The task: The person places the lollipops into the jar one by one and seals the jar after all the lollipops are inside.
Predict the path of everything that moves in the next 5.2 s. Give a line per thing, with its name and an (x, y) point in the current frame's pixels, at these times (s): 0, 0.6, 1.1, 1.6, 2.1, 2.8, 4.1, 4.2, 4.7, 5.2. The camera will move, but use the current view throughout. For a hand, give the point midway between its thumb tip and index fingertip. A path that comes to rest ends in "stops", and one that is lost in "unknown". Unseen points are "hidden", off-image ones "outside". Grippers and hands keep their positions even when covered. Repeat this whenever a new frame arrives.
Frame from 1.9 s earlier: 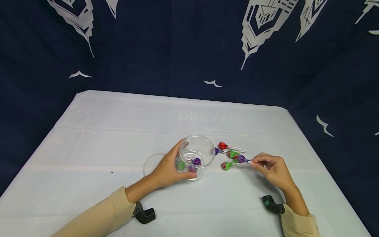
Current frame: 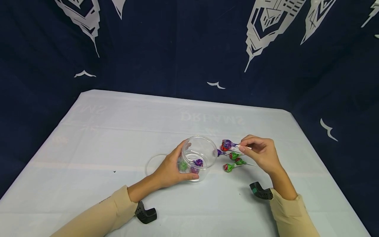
purple lollipop: (228, 144) (217, 143) (213, 151) (197, 161) stops
right hand: (243, 148) (233, 146) (225, 146) (222, 149) (225, 152) (232, 160) (242, 165) (242, 165) (240, 168) (239, 169)

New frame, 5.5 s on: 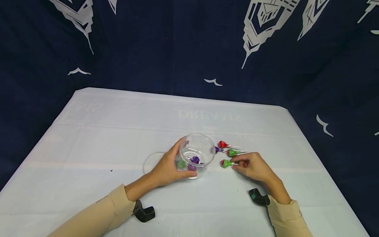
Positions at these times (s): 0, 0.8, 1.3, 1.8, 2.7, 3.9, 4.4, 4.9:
green lollipop: (226, 163) (227, 162) (227, 161) (227, 159) (229, 150) (221, 137) (212, 137) (206, 139)
right hand: (236, 166) (236, 165) (236, 165) (237, 163) (240, 155) (233, 141) (225, 140) (219, 140)

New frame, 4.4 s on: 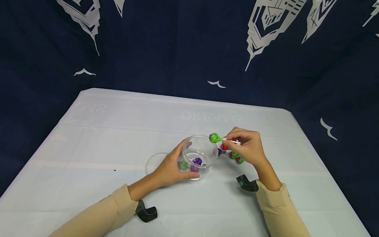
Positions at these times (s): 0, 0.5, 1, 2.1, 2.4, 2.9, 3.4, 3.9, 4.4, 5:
green lollipop: (216, 138) (209, 140) (205, 161) stops
right hand: (228, 141) (222, 141) (220, 143) (231, 150) (234, 153) (242, 159) (244, 162) (249, 161) (252, 159) (253, 161)

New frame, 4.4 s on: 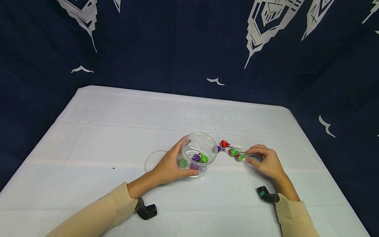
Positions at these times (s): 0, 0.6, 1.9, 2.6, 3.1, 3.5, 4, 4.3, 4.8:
green lollipop: (240, 157) (240, 157) (242, 158) (241, 154) (237, 149) (234, 145) (230, 139) (225, 136) (221, 136)
right hand: (250, 157) (252, 158) (253, 160) (252, 156) (251, 152) (248, 150) (244, 143) (239, 139) (234, 138)

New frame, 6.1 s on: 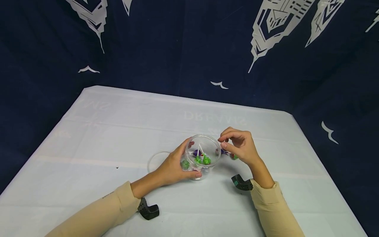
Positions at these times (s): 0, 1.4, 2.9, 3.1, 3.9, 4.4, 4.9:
right hand: (224, 143) (237, 144) (242, 148) (242, 149) (241, 150) (243, 148) (247, 145)

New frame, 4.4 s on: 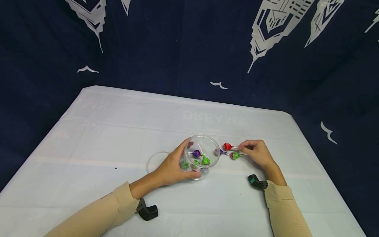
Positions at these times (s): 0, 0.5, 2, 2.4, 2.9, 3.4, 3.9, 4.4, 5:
red lollipop: (229, 147) (230, 142) (224, 137) (214, 140) (202, 163) stops
right hand: (243, 149) (246, 145) (240, 138) (232, 139) (222, 139) (231, 144) (235, 151) (241, 153) (247, 154)

